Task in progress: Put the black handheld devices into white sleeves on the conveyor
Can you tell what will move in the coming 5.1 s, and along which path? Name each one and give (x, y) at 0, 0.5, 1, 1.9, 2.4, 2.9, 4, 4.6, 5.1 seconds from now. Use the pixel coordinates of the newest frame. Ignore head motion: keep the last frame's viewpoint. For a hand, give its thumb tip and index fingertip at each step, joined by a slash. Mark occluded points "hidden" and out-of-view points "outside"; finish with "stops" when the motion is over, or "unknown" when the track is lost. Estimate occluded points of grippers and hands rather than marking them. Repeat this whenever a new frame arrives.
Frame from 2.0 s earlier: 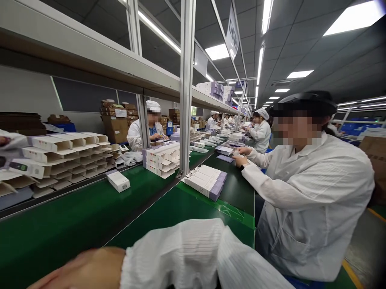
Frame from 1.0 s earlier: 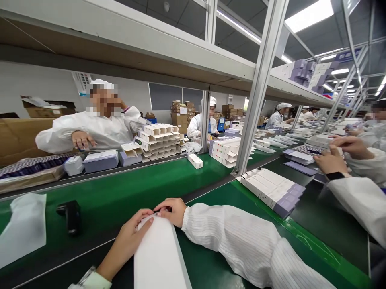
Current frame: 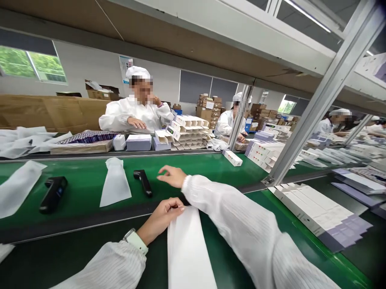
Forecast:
black handheld device: (144, 181) (190, 170) (240, 171) hidden hidden hidden hidden hidden hidden
black handheld device: (53, 194) (53, 194) (53, 194) (53, 194) (53, 194) (154, 168) (269, 190) (276, 181) hidden
white sleeve: (189, 249) (189, 249) (208, 234) (209, 167) (258, 167) stops
white sleeve: hidden hidden hidden (190, 242) (190, 242) (188, 255) (190, 255) (198, 234) (203, 225)
left hand: (187, 207)/(184, 213) (186, 204)/(184, 209) (187, 180)/(185, 182) (182, 200)/(179, 189) (186, 210)/(179, 212) (185, 211)/(179, 211) (185, 210)/(178, 210) (189, 187)/(181, 193) (196, 160)/(192, 166)
right hand: (158, 179)/(160, 175) (182, 166)/(188, 155) (190, 165)/(188, 163) (194, 164)/(193, 162) (178, 162)/(180, 153) (151, 173)/(152, 164) (194, 170)/(196, 160) (188, 173)/(186, 167) (203, 181)/(183, 175)

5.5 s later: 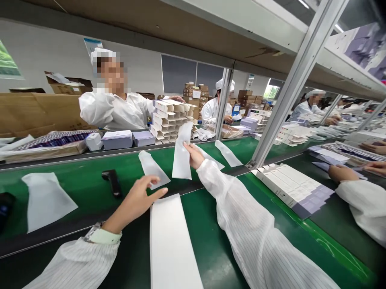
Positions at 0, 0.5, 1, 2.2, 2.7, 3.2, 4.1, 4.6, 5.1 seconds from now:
black handheld device: (113, 181) (113, 181) (155, 157) hidden hidden hidden hidden hidden hidden
black handheld device: (5, 209) (5, 209) (5, 209) (5, 209) (5, 209) (5, 209) (175, 158) (169, 169) hidden
white sleeve: (182, 151) (220, 154) stops
white sleeve: (173, 243) (171, 239) (174, 236) hidden (166, 151) (211, 158) stops
white sleeve: hidden hidden hidden hidden (167, 228) (164, 228) (170, 237) (170, 237) (167, 232)
left hand: (165, 188)/(161, 180) (165, 200)/(159, 205) (161, 203)/(157, 205) unknown
right hand: (182, 144)/(179, 144) (153, 164)/(150, 155) (152, 164)/(157, 149) unknown

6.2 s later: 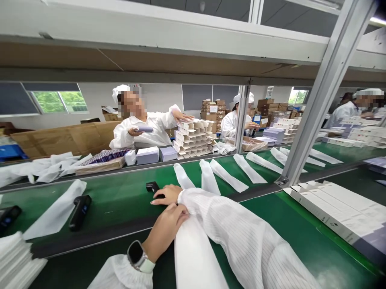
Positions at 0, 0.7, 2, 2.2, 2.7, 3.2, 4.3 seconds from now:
black handheld device: hidden (193, 179) (194, 185) (189, 191) hidden hidden hidden
black handheld device: (80, 212) (80, 212) (80, 212) (80, 212) (80, 212) (80, 212) (195, 183)
white sleeve: (196, 255) (197, 260) (205, 259) (206, 249) (200, 244) (207, 179) (282, 169)
left hand: (188, 215)/(189, 218) (190, 221)/(184, 226) (193, 217)/(185, 222) (188, 205)/(182, 213) (178, 191)/(175, 192) (191, 221)/(187, 222) (191, 212)/(186, 218)

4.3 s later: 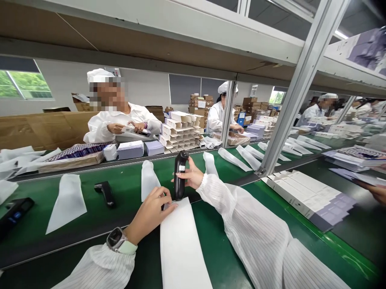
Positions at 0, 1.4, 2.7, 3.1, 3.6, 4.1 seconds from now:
black handheld device: (106, 193) (106, 193) (191, 176) (180, 183) hidden hidden
white sleeve: (182, 245) hidden (239, 166) stops
white sleeve: hidden (177, 226) (179, 251) (188, 231) (195, 169) (199, 166)
left hand: (177, 204)/(172, 210) (178, 212)/(173, 214) (177, 210)/(172, 209) (175, 191)/(168, 193) (177, 197)/(176, 192) (182, 212)/(177, 211)

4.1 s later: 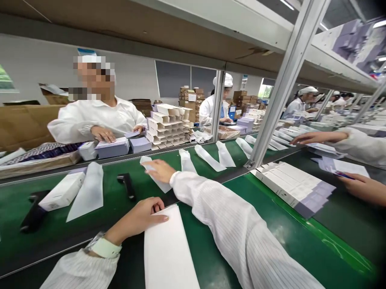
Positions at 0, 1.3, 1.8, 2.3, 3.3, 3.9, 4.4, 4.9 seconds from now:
black handheld device: (127, 185) (157, 178) hidden hidden hidden hidden hidden hidden
black handheld device: (35, 210) (35, 210) (35, 210) (35, 210) (155, 171) hidden hidden hidden
black handheld device: hidden hidden outside outside outside outside outside (95, 182)
white sleeve: (169, 249) (171, 241) (170, 179) (207, 160) (207, 160) (207, 160) (207, 160) hidden
white sleeve: hidden hidden (169, 249) (163, 238) (169, 249) (133, 253) (174, 174) (181, 157)
left hand: (168, 212)/(164, 211) (161, 195)/(151, 200) (157, 188)/(156, 182) (167, 208)/(163, 215) (164, 207)/(156, 214) (150, 183)/(144, 193) (164, 212)/(159, 214) (159, 211)/(151, 218)
right hand: (147, 172)/(144, 164) (154, 172)/(155, 168) (178, 141)/(177, 149) (140, 173)/(136, 163) (158, 176)/(167, 147) (156, 196)/(150, 200) (171, 148)/(170, 150) unknown

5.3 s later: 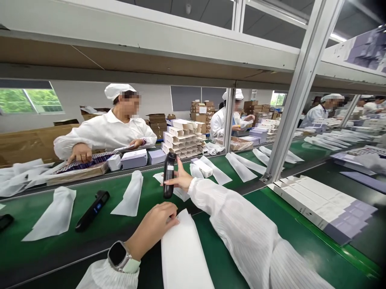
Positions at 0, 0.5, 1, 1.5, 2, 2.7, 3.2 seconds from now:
black handheld device: (169, 174) (177, 185) (180, 183) (177, 185) (177, 186) hidden hidden
white sleeve: (186, 250) (188, 253) (193, 257) (205, 249) (207, 247) (190, 214) (197, 176)
left hand: (179, 219)/(174, 223) (180, 222)/(173, 223) (178, 225)/(174, 225) (177, 219)/(173, 221) (180, 217)/(171, 222) (168, 192)/(169, 186) (179, 225)/(172, 228)
right hand: (164, 182)/(175, 158) (176, 182)/(182, 160) (179, 179)/(189, 159) (178, 181)/(188, 159) (176, 181)/(182, 163) (183, 178)/(180, 184) (189, 170)/(188, 163)

